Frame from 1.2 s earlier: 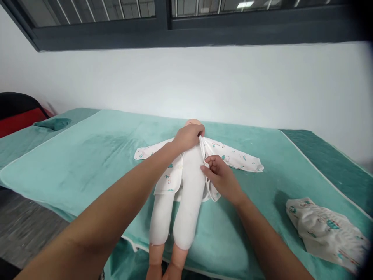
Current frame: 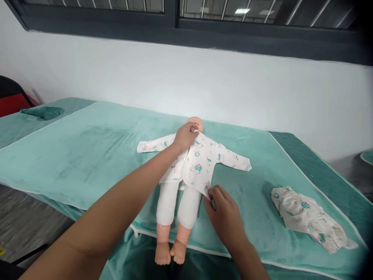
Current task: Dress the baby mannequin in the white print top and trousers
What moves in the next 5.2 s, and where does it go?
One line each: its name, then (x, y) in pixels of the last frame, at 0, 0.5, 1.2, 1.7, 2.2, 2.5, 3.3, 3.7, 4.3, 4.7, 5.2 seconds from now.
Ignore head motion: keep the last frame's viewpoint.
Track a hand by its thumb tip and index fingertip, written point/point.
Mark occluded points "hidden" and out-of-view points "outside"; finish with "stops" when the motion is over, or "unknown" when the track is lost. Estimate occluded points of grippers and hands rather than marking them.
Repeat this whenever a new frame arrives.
baby mannequin: (186, 171) (186, 171) (192, 175) (189, 177) (189, 177) (189, 177) (194, 159) (195, 153) stops
white print top: (192, 161) (189, 160) (193, 157) (192, 160) (191, 161) (192, 161) (197, 146) (197, 141) (196, 142) (194, 141) (197, 145)
left hand: (197, 134)/(198, 131) (158, 173)/(163, 161) (170, 183)/(171, 173) (163, 184)/(166, 182) (159, 185)/(160, 185) (159, 174)/(160, 169) (181, 138)/(179, 135) (168, 135)/(163, 131) (151, 143)/(146, 134) (154, 146)/(154, 137) (155, 152)/(153, 144)
right hand: (207, 196)/(208, 200) (210, 189)/(213, 185) (207, 183)/(209, 180) (214, 203)/(218, 194) (218, 199)/(216, 196) (227, 182)/(227, 178) (214, 142)/(209, 140) (240, 138)/(231, 132) unknown

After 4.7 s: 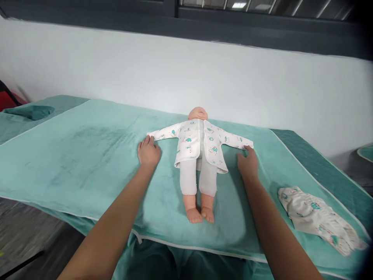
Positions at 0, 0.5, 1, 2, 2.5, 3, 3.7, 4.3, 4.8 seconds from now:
white print top: (200, 142) (207, 147) stops
white print trousers: (316, 216) (316, 216) (316, 216) (316, 216) (314, 214) (280, 217) outside (170, 259) (192, 256)
left hand: (155, 146)/(154, 137) (156, 153)/(154, 144) (174, 172)/(179, 169) (174, 173)/(180, 165) (175, 182)/(179, 175) (205, 216)/(206, 195) unknown
right hand: (239, 154)/(243, 145) (229, 173)/(229, 164) (224, 200)/(224, 186) (224, 184)/(225, 171) (324, 220)/(327, 214) (277, 196)/(284, 202) unknown

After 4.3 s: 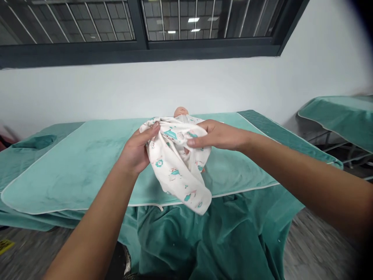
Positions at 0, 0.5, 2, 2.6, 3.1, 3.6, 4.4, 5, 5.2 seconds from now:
white print trousers: (178, 159) (186, 155) (190, 159) (195, 180) (196, 177) (201, 171) (195, 148) stops
left hand: (163, 125)/(171, 127) (172, 122)/(171, 128) (186, 153)/(189, 145) (196, 163)/(194, 167) (201, 160)/(199, 163) (209, 154)/(208, 153) (193, 129)/(195, 127) (193, 130)/(190, 129) (193, 128)/(190, 129)

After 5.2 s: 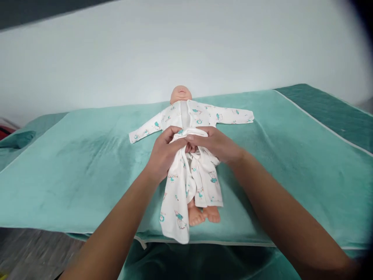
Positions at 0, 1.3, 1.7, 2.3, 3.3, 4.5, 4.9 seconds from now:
baby mannequin: (188, 138) (188, 138) (188, 138) (188, 138) (185, 150) stops
white print trousers: (189, 177) (191, 170) (192, 168) (197, 180) (193, 216) (182, 192) (183, 176)
left hand: (191, 136)/(187, 136) (187, 132)/(194, 135) (186, 144)/(187, 138) (190, 174)/(191, 166) (169, 234)/(172, 219) (156, 187)/(157, 182) (157, 167)/(161, 161)
right hand: (186, 137)/(191, 144) (194, 157)/(187, 151) (195, 172)/(190, 164) (184, 170)/(181, 166) (185, 200)/(189, 200) (189, 181)/(183, 185) (190, 167)/(184, 167)

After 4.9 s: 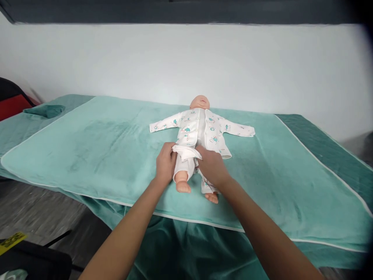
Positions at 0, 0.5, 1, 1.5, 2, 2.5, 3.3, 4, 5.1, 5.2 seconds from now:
white print trousers: (191, 165) (192, 169) (198, 170) (198, 170) (198, 170) (199, 163) (199, 167) (209, 165) (202, 160) (202, 157)
left hand: (175, 151)/(178, 148) (171, 149)/(175, 157) (194, 148)/(188, 134) (159, 134)/(161, 135) (183, 155)/(183, 155) (187, 150)/(182, 150) (194, 160)/(188, 158) (210, 150)/(209, 152) (184, 134)/(183, 132) (185, 130)/(185, 129)
right hand: (201, 157)/(195, 157) (198, 163)/(194, 157) (206, 147)/(212, 142) (248, 136)/(248, 142) (217, 157)/(217, 157) (219, 151)/(220, 157) (219, 157)/(219, 158) (231, 145)/(232, 147) (222, 140)/(225, 143) (223, 135)/(225, 139)

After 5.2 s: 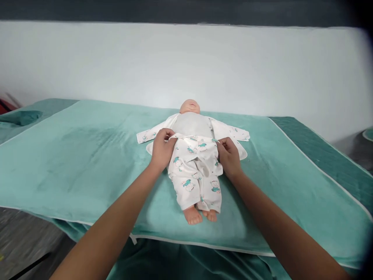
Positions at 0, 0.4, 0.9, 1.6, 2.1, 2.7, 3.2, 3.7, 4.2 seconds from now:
left hand: (175, 139)/(175, 138) (177, 127)/(175, 129) (174, 136)/(175, 141) (170, 137)/(177, 138) (176, 153)/(180, 143) (176, 142)/(176, 137) (169, 142)/(169, 136) (172, 133)/(173, 134) (183, 133)/(181, 131)
right hand: (216, 143)/(218, 148) (212, 139)/(214, 145) (206, 151)/(207, 147) (200, 146)/(199, 143) (200, 143)/(200, 138) (202, 142)/(199, 140) (207, 141)/(206, 137) (211, 141)/(209, 138) (204, 138)/(206, 134)

